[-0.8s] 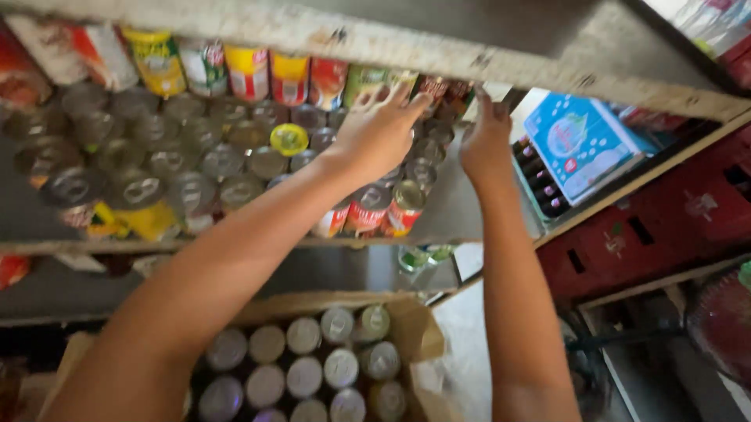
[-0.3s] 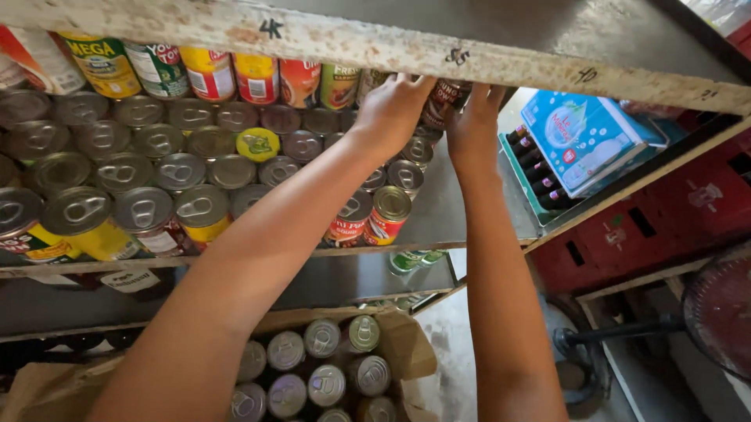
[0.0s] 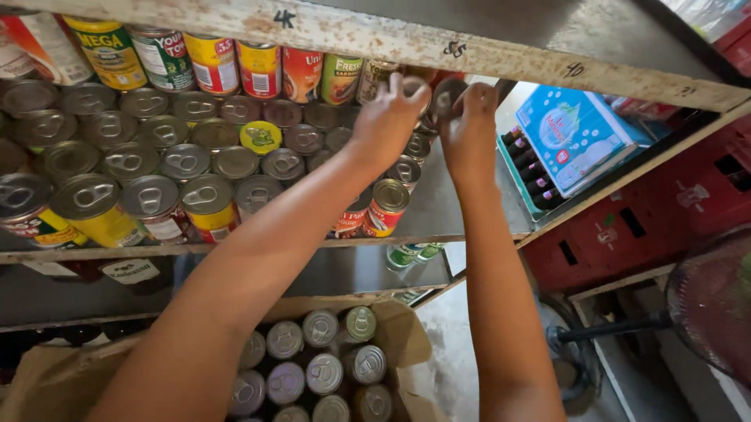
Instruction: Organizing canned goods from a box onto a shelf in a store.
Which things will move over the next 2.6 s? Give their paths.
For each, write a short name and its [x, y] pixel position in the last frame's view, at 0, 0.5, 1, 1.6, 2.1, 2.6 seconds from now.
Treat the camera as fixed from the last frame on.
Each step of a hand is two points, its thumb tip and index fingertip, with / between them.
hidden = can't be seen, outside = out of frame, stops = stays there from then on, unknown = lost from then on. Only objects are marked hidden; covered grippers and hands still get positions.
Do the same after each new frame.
brown-labeled pull-tab can: [412, 93] [390, 144] [151, 362] outside outside hidden
brown-labeled pull-tab can: [451, 101] [434, 154] [219, 351] outside outside outside
left hand: [410, 114]/[420, 91] [390, 167]/[400, 109] [204, 381]/[151, 267] outside outside outside
right hand: [445, 117]/[461, 100] [425, 175]/[450, 163] [251, 360]/[243, 284] outside outside outside

